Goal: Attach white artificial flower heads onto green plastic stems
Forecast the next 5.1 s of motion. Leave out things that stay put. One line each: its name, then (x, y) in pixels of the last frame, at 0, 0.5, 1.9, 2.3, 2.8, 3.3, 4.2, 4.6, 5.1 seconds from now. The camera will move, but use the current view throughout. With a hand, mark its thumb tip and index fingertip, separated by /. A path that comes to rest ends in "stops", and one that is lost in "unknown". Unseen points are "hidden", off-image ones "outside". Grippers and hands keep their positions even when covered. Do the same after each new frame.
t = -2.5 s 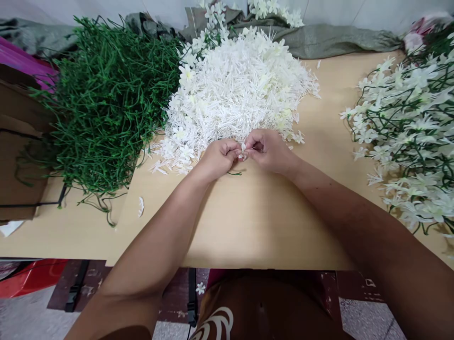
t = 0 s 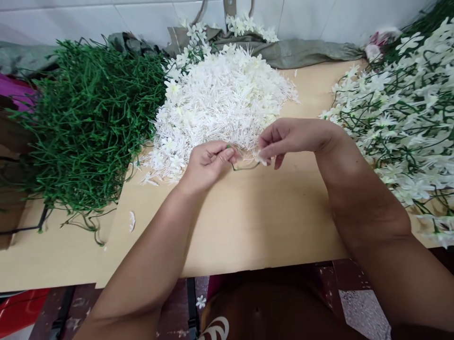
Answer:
forked green plastic stem: (237, 168) (233, 202) stops
white artificial flower head: (262, 158) (260, 197) stops
left hand: (240, 153)/(238, 164) (243, 171)/(233, 181) (243, 156)/(240, 157) (240, 146)/(231, 149) (230, 147)/(225, 151) (235, 148)/(227, 150) (237, 144)/(228, 145) (235, 142)/(225, 145) (233, 139)/(224, 142)
right hand: (252, 160)/(265, 157) (252, 160)/(249, 162) (260, 147)/(269, 143) (227, 148)/(241, 143) (232, 137)/(237, 140) (232, 145)/(235, 147) (224, 146)/(237, 142) (220, 148)/(233, 146) (224, 141)/(235, 141)

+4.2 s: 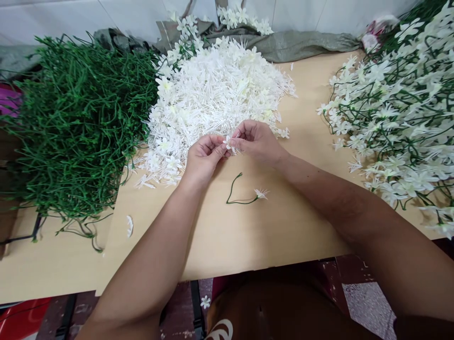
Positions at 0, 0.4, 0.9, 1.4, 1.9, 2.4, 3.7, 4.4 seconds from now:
forked green plastic stem: (233, 201) (233, 201) (233, 201) (233, 201) (233, 199) (217, 177) (213, 179) (209, 180)
white artificial flower head: (261, 195) (261, 195) (261, 195) (261, 195) (261, 195) (236, 175) (225, 181) (221, 182)
white artificial flower head: (229, 143) (227, 144) (228, 142) (229, 140) (234, 147) (235, 145) (227, 152) (225, 152)
left hand: (235, 141)/(226, 143) (233, 139)/(223, 143) (230, 137)/(222, 140) (237, 144)/(226, 148) (242, 174)/(234, 175) (233, 156)/(229, 152) (230, 153)/(222, 156) (230, 154)/(221, 157)
right hand: (222, 144)/(235, 140) (218, 146)/(231, 144) (222, 139)/(233, 139) (224, 145)/(233, 145) (226, 146)/(236, 141) (230, 145)/(238, 140) (228, 152)/(232, 152) (218, 157)/(230, 152)

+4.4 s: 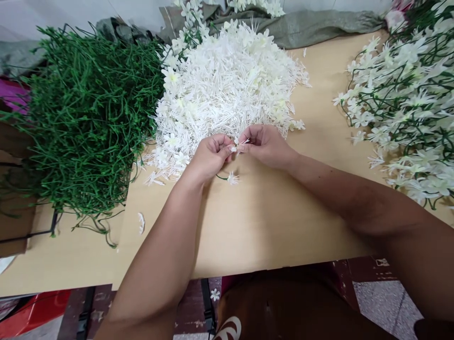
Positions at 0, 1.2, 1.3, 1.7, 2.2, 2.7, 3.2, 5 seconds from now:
forked green plastic stem: (220, 177) (221, 177) (220, 177) (221, 173) (223, 175) (261, 145) hidden hidden
white artificial flower head: (233, 178) (234, 179) (234, 179) (237, 173) (238, 177) (259, 168) hidden hidden
white artificial flower head: (236, 146) (237, 149) (237, 148) (238, 144) (234, 145) (288, 135) hidden hidden
left hand: (240, 149)/(231, 152) (241, 151)/(233, 153) (241, 152)/(232, 154) (245, 144)/(233, 152) (241, 144)/(230, 155) (242, 134)/(237, 152) (239, 139)/(238, 150) unknown
right hand: (229, 152)/(240, 147) (231, 155)/(242, 147) (230, 156)/(241, 147) (229, 150)/(241, 143) (230, 150)/(238, 146) (298, 129)/(305, 131) outside (165, 148)/(160, 156)

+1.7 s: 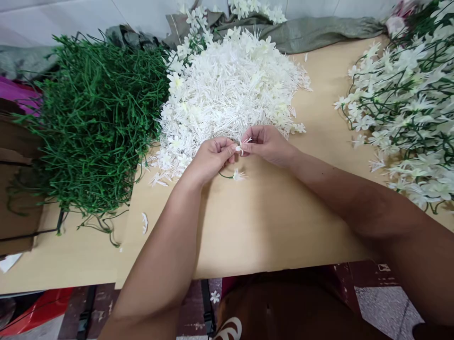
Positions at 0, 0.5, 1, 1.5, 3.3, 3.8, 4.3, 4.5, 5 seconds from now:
forked green plastic stem: (223, 176) (225, 177) (262, 146) hidden hidden hidden hidden hidden hidden
white artificial flower head: (238, 176) (240, 179) (260, 169) hidden hidden hidden hidden hidden hidden
white artificial flower head: (240, 147) (236, 148) (288, 140) hidden hidden hidden hidden hidden hidden
left hand: (246, 147)/(235, 155) (243, 147)/(231, 158) (244, 138)/(238, 155) (241, 142)/(239, 153) unknown
right hand: (231, 153)/(242, 146) (232, 153)/(240, 149) (298, 133)/(304, 136) outside (169, 151)/(164, 158) (172, 144)/(157, 129) (175, 106)/(164, 111) (202, 66)/(189, 41) (285, 168)/(282, 155)

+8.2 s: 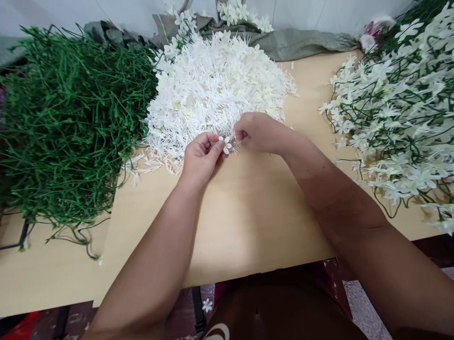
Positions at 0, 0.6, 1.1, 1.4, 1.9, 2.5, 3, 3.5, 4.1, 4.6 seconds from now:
white artificial flower head: (226, 144) (226, 146) (223, 143) (218, 144) (210, 144) (206, 142) (207, 140) (216, 141) (222, 140) (225, 140)
left hand: (231, 138)/(220, 143) (227, 139)/(218, 145) (226, 136)/(216, 143) (225, 136)/(214, 138) (231, 140)/(218, 144) (225, 134)/(212, 142) (224, 128)/(216, 141) (225, 144)/(224, 135) (228, 141)/(221, 135) (233, 142)/(223, 138)
right hand: (248, 141)/(242, 145) (223, 139)/(226, 140) (218, 130)/(226, 129) (222, 134)/(231, 130) (222, 134)/(228, 134) (214, 143)/(229, 144) (220, 124)/(230, 129) (225, 137)/(230, 142) (261, 147)/(275, 139) (230, 131)/(233, 132)

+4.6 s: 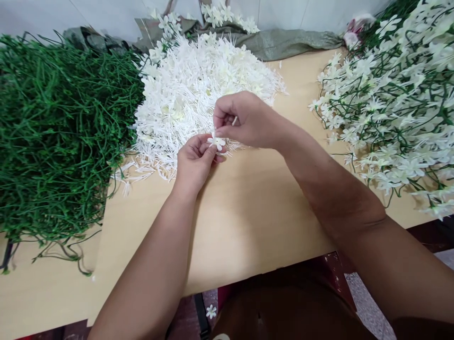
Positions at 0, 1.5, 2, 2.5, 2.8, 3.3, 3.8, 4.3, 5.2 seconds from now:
white artificial flower head: (216, 142) (211, 140) (210, 141) (212, 133) (210, 135) (212, 115) (200, 129) (201, 124) (203, 147)
forked green plastic stem: hidden hidden hidden hidden hidden hidden (206, 151) (207, 145) (200, 177)
left hand: (225, 143)/(215, 140) (219, 142)/(207, 134) (222, 141)/(209, 132) (151, 125)/(142, 116) (122, 118)/(116, 120) (76, 75)/(94, 77) (193, 132)/(180, 132) (201, 132)/(194, 125) (202, 155)/(199, 168)
right hand: (221, 132)/(224, 133) (217, 134)/(216, 138) (214, 144)/(217, 141) (208, 135)/(216, 131) (205, 136)/(214, 133) (202, 122)/(215, 115) (195, 136)/(212, 128) (202, 128)/(213, 127) (201, 148)/(211, 147)

